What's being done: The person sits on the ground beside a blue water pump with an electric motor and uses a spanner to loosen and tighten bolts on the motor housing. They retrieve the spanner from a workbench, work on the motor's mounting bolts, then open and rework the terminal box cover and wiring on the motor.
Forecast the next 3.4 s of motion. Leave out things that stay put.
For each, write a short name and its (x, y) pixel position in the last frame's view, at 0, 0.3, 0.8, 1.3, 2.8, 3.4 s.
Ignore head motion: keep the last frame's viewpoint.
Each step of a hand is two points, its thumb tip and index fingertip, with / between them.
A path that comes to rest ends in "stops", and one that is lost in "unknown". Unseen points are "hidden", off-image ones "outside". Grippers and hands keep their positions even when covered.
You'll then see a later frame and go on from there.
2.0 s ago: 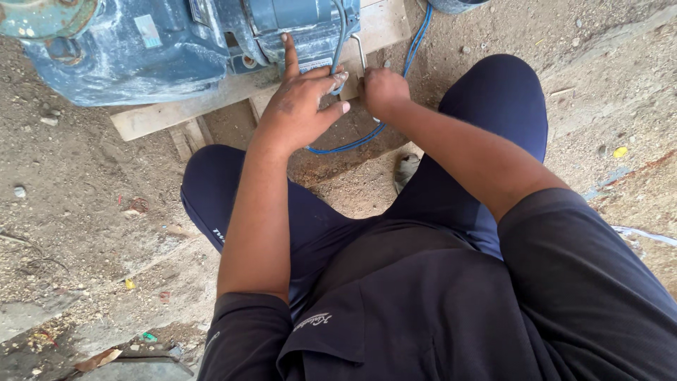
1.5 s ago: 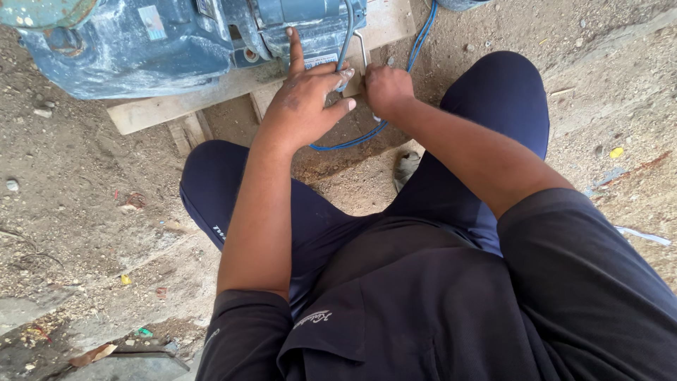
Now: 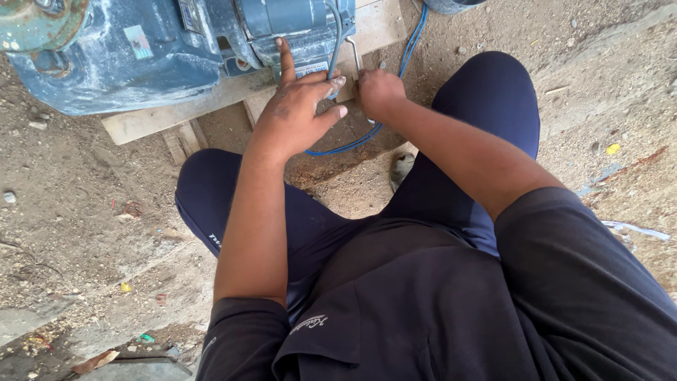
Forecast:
silver offset ring spanner: (361, 80) (360, 83) (382, 49) (364, 72) (362, 87) outside
right hand: (356, 87)/(367, 86) (355, 92)/(367, 90) (369, 43)/(387, 58) (359, 77)/(368, 76) (354, 84)/(366, 83) (412, 3)/(423, 8)

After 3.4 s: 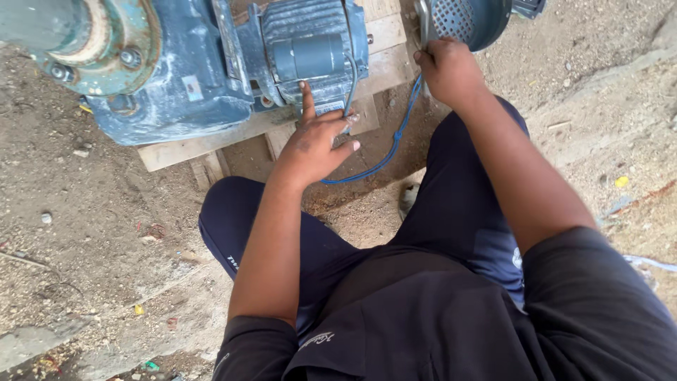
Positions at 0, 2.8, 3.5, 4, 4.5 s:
silver offset ring spanner: (425, 47) outside (387, 48) outside outside
left hand: (355, 146)/(353, 119) (378, 142)/(375, 111) stops
right hand: (418, 54)/(428, 58) outside (385, 48)/(383, 41) outside outside

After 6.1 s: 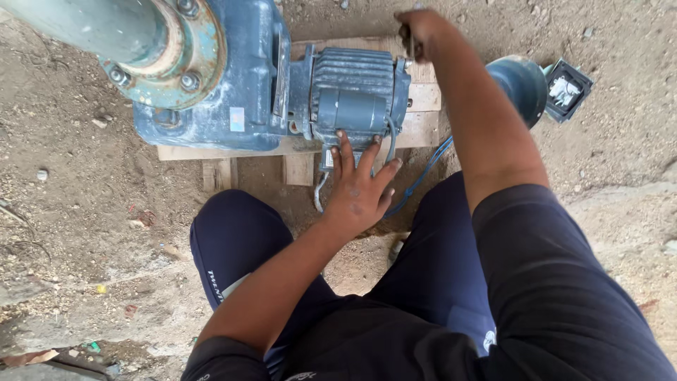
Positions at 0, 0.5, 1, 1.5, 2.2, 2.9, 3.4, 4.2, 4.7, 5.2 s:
silver offset ring spanner: (410, 44) (463, 65) (427, 113) (431, 111) (436, 108) (446, 66) (425, 36) (427, 110) (414, 25) (488, 50)
right hand: (394, 8)/(404, 31) (466, 60)/(463, 62) (424, 115)/(422, 107) unknown

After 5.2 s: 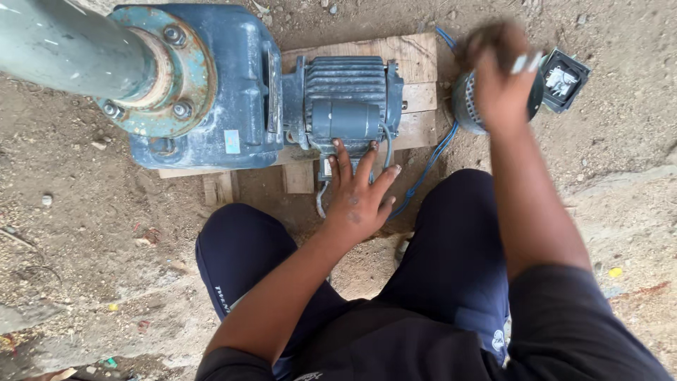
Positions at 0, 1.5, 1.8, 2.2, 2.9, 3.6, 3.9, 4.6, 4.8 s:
silver offset ring spanner: (481, 49) outside (432, 113) (423, 113) (442, 135) (459, 155) (471, 168) (449, 129) (457, 127)
right hand: (489, 45)/(479, 50) outside (435, 123)/(431, 115) (423, 127)/(420, 116) unknown

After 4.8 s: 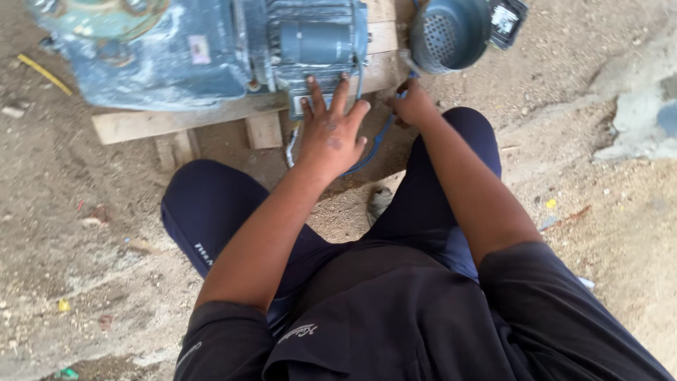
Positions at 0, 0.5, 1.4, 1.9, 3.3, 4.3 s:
silver offset ring spanner: (413, 76) (388, 76) (415, 41) (347, 110) (353, 115) (352, 119)
left hand: (362, 141)/(364, 106) (356, 147)/(360, 110) (349, 146)/(351, 115) (343, 143)/(347, 111) (345, 147)/(350, 114) (346, 147)/(352, 119)
right hand: (389, 100)/(403, 89) (387, 77)/(397, 72) (409, 57)/(415, 40) (344, 112)/(349, 102) (350, 113)/(359, 107) (343, 118)/(354, 105)

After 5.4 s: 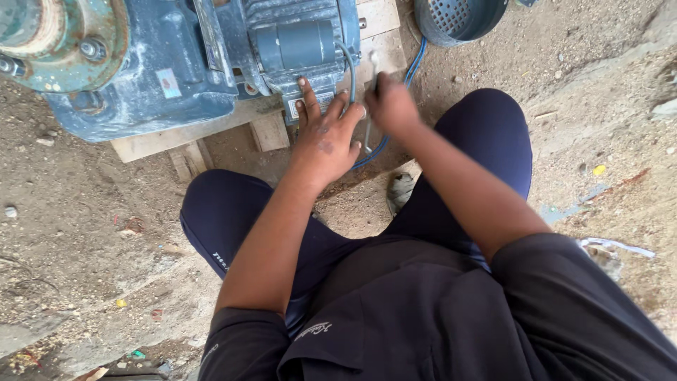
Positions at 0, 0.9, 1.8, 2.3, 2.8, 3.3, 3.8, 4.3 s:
silver offset ring spanner: (371, 102) (361, 106) (390, 90) (377, 85) (361, 92) (365, 90) (372, 102) (394, 75)
left hand: (355, 146)/(359, 112) (355, 141)/(358, 111) outside/(514, 362) (365, 112)/(344, 102) (335, 105)/(328, 102) (335, 99)/(327, 93) stops
right hand: (371, 90)/(380, 87) (355, 101)/(365, 86) (378, 66)/(380, 82) (370, 100)/(369, 92) (351, 97)/(363, 90) (357, 97)/(367, 92) (366, 102)/(370, 99) (384, 73)/(389, 82)

